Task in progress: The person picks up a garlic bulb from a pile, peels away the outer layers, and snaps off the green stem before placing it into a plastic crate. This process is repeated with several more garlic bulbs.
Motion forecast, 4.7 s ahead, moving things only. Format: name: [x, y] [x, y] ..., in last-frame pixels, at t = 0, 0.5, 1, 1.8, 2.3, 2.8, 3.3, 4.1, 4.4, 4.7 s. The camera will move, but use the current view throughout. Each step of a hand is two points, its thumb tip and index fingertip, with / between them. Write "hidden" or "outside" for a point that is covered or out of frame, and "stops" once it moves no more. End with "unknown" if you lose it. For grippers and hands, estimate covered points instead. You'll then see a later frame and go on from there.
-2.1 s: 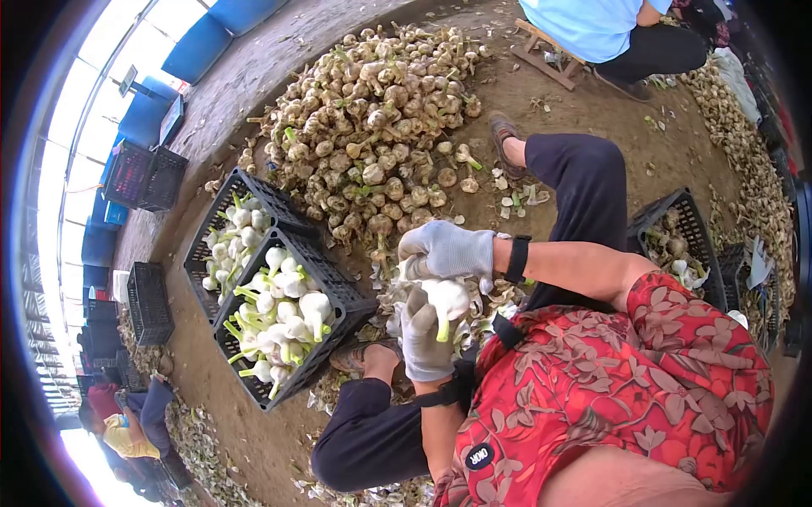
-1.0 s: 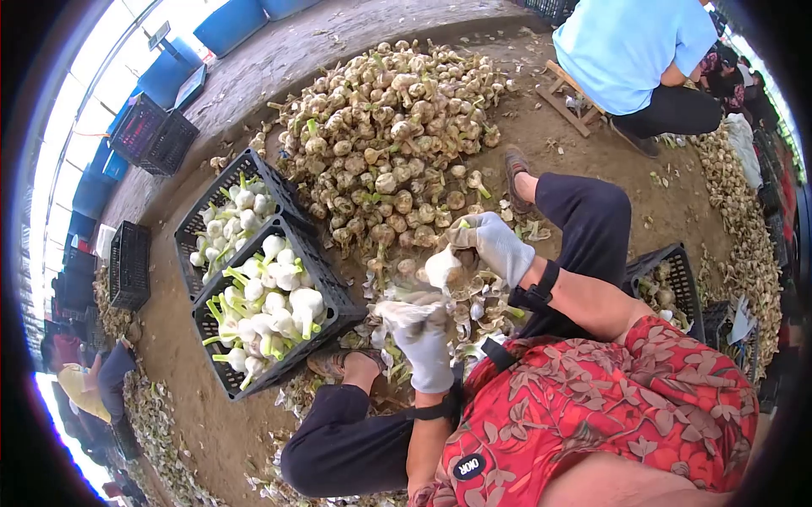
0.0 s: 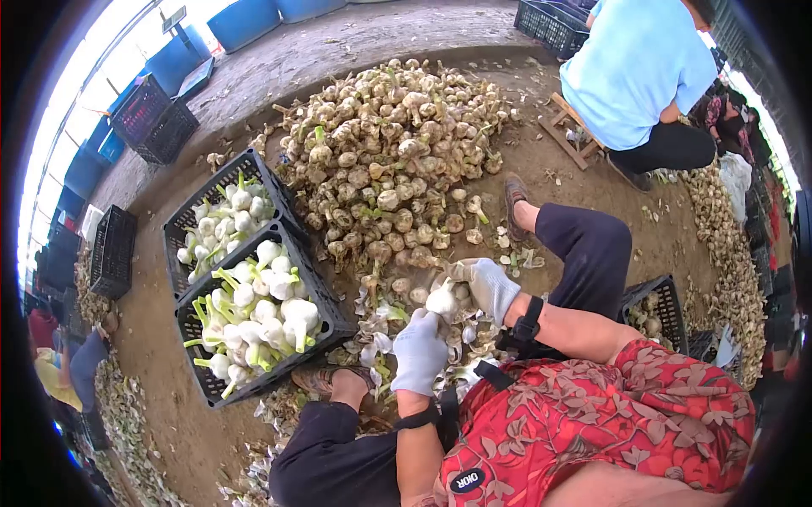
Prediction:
garlic bulb with green stem: [441, 302] [413, 229] [263, 210] hidden hidden hidden hidden hidden hidden hidden
garlic bulb with long stem: [419, 295] [419, 295] [419, 295] [408, 306] [414, 319] [397, 325] [398, 326] [419, 324] [403, 326] [405, 322]
left hand: [436, 332]/[438, 326] [425, 323]/[426, 318] [453, 343]/[450, 332] [416, 321]/[393, 308] [435, 325]/[403, 307] [415, 328]/[384, 316] [423, 333]/[389, 319] [436, 331]/[420, 317] [397, 328]/[412, 319] [384, 323]/[403, 311]
right hand: [450, 268]/[443, 281] [443, 203]/[429, 216] [301, 207]/[298, 201] [412, 307]/[409, 294] [412, 304]/[412, 304] [413, 305]/[399, 304] [424, 314]/[403, 310] [436, 309]/[438, 307] [431, 318]/[426, 313] [434, 316]/[428, 307]

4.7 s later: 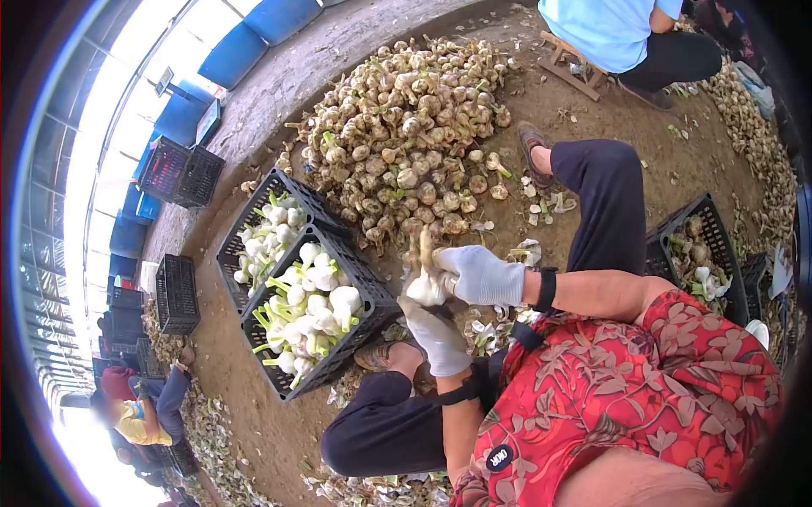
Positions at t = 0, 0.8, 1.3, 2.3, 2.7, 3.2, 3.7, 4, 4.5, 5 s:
garlic bulb with long stem: [426, 289] [454, 304] [451, 316] [441, 292] [442, 271] [425, 285] [438, 283] [446, 282] [460, 279] [461, 269]
left hand: [399, 293]/[418, 279] [416, 298]/[448, 280] [421, 324]/[458, 294] [438, 296]/[441, 277] [457, 272]/[432, 256] [438, 277]/[388, 272] [440, 258]/[429, 249] [431, 246]/[431, 245] [433, 246]/[431, 238] [448, 240]/[425, 238]
right hand: [444, 279]/[439, 271] [466, 285]/[449, 289] [476, 273]/[450, 261] [431, 266]/[423, 269] [419, 238]/[412, 247] [417, 180]/[411, 187] [460, 138]/[451, 126] [457, 159]/[455, 148] [417, 229]/[430, 232] [428, 226]/[433, 234]

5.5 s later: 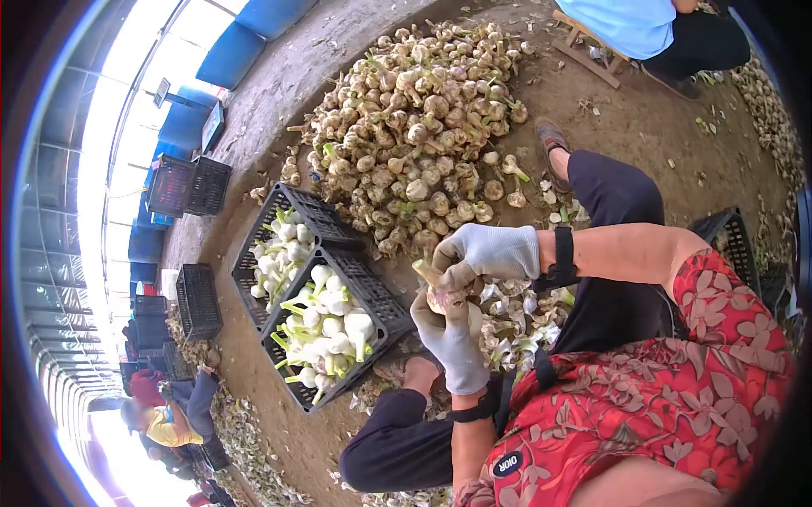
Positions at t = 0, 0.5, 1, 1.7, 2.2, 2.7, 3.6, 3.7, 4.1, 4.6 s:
garlic bulb with long stem: [473, 319] [463, 321] [453, 322] [450, 330] [448, 328] [457, 307] [471, 346] [466, 348] [460, 362] hidden
purple-tinged garlic bulb: [444, 298] [434, 292] [434, 292] [431, 300] [433, 296] [425, 287] [447, 316] [442, 318] [443, 336] [431, 344]
left hand: [450, 297]/[438, 286] [460, 292]/[420, 288] [410, 306]/[444, 287] [392, 312]/[443, 294] [401, 306]/[439, 292] [430, 290]/[408, 280] [434, 330]/[456, 305] [431, 331]/[449, 306] [437, 345]/[453, 321] [441, 346]/[443, 328]
right hand: [441, 287]/[436, 284] [447, 281]/[445, 273] [449, 275]/[432, 266] [443, 284]/[435, 279] [436, 288]/[438, 285] [443, 275]/[436, 267] [461, 254]/[444, 242] [462, 282]/[435, 272] [449, 317]/[430, 319] [407, 327]/[400, 324]

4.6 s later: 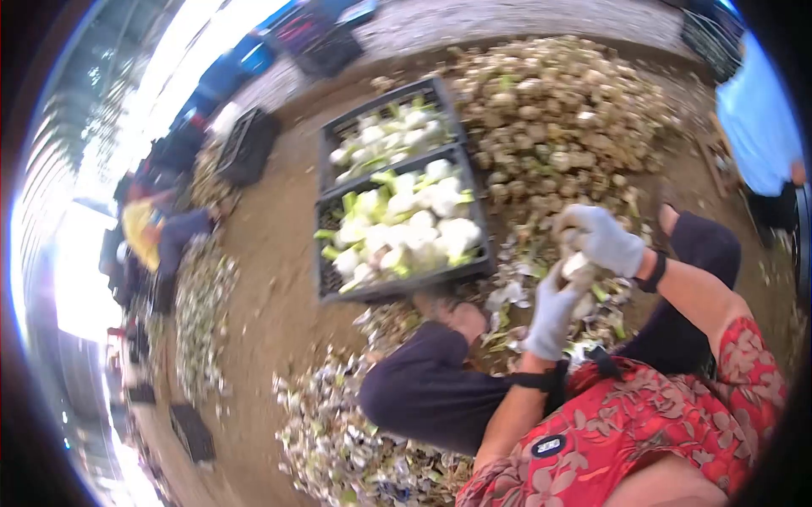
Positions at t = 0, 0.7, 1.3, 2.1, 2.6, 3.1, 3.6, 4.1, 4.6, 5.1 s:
purple-tinged garlic bulb: [577, 267] [579, 249] [580, 267] [613, 249] [603, 257] [502, 188] hidden hidden hidden hidden
left hand: [587, 273]/[585, 263] [591, 248]/[582, 242] [594, 272]/[589, 264] [617, 265]/[611, 256] [605, 267]/[595, 242] [502, 177]/[512, 181] [635, 295]/[638, 275] [494, 379]/[502, 375] [584, 239]/[590, 225] [611, 256]/[596, 239]
right hand: [566, 239]/[559, 234] [565, 221]/[559, 224] [591, 226]/[585, 221] [629, 251]/[623, 242] [628, 192]/[621, 177] [649, 160]/[636, 147] [694, 130]/[685, 123] [701, 133]/[692, 127] [702, 133]/[692, 127] [640, 198]/[636, 190]

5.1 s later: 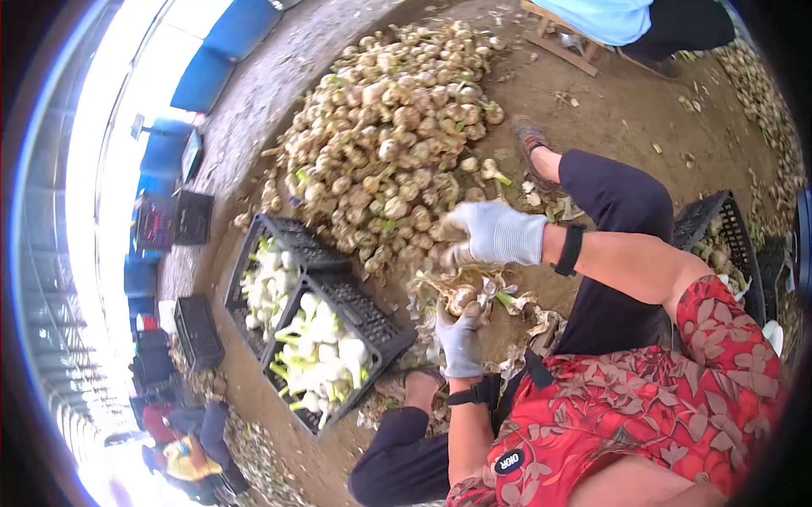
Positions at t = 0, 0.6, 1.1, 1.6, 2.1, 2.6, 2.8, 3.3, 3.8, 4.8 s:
large garlic bulb with green stem: [461, 299] [454, 352] [444, 357] [434, 361] [428, 363] [435, 362] [432, 367] [439, 364] [433, 368] [428, 367]
left hand: [475, 302]/[456, 287] [468, 359]/[437, 327] [407, 374]/[427, 327] [403, 370]/[432, 339] [411, 372]/[435, 336] [405, 371]/[440, 349] [414, 386]/[422, 354] [399, 366]/[448, 352] [394, 367]/[425, 351] [409, 367]/[425, 354]
right hand: [449, 258]/[450, 233] [452, 337]/[450, 327] [459, 287]/[455, 281] [429, 353]/[428, 338] [434, 361]/[429, 352] [442, 365]/[432, 349] [451, 345]/[433, 330] [453, 343]/[441, 335] [452, 363]/[444, 362] [445, 366]/[442, 356]

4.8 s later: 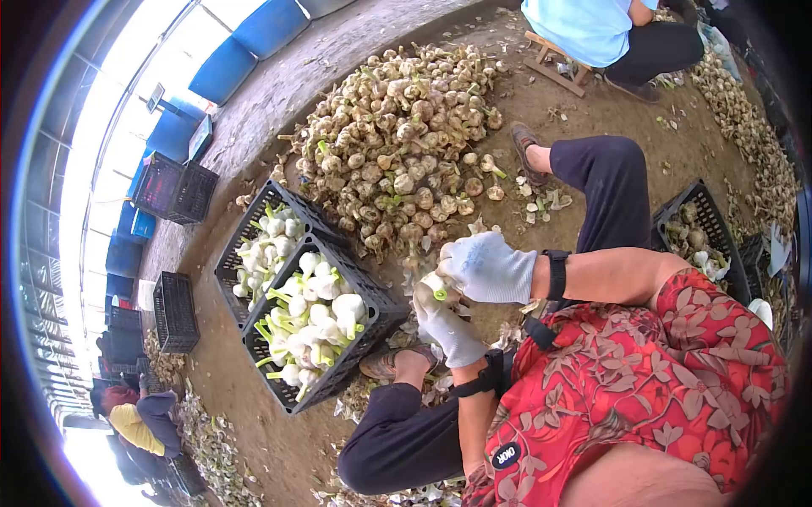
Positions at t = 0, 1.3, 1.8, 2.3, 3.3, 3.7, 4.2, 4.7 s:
large garlic bulb with green stem: [436, 288] [494, 296] [437, 259] [437, 299] [268, 348] hidden hidden hidden
small garlic bulb with green stem: [487, 164] [487, 164] [487, 164] [487, 164] [487, 164] [487, 164] [472, 196] [454, 235]
left hand: [417, 286]/[432, 279] [485, 301]/[483, 269] [419, 294]/[426, 271] [412, 296]/[422, 277] [277, 337]/[267, 343] [423, 180]/[419, 171] [498, 176]/[494, 174] [449, 250]/[444, 235]
right hand: [454, 283]/[451, 274] [440, 238]/[424, 228] [451, 256]/[451, 246] [450, 215]/[450, 220] [425, 160]/[412, 157] [490, 46]/[479, 45] [500, 60]/[493, 64] [481, 95]/[472, 98]

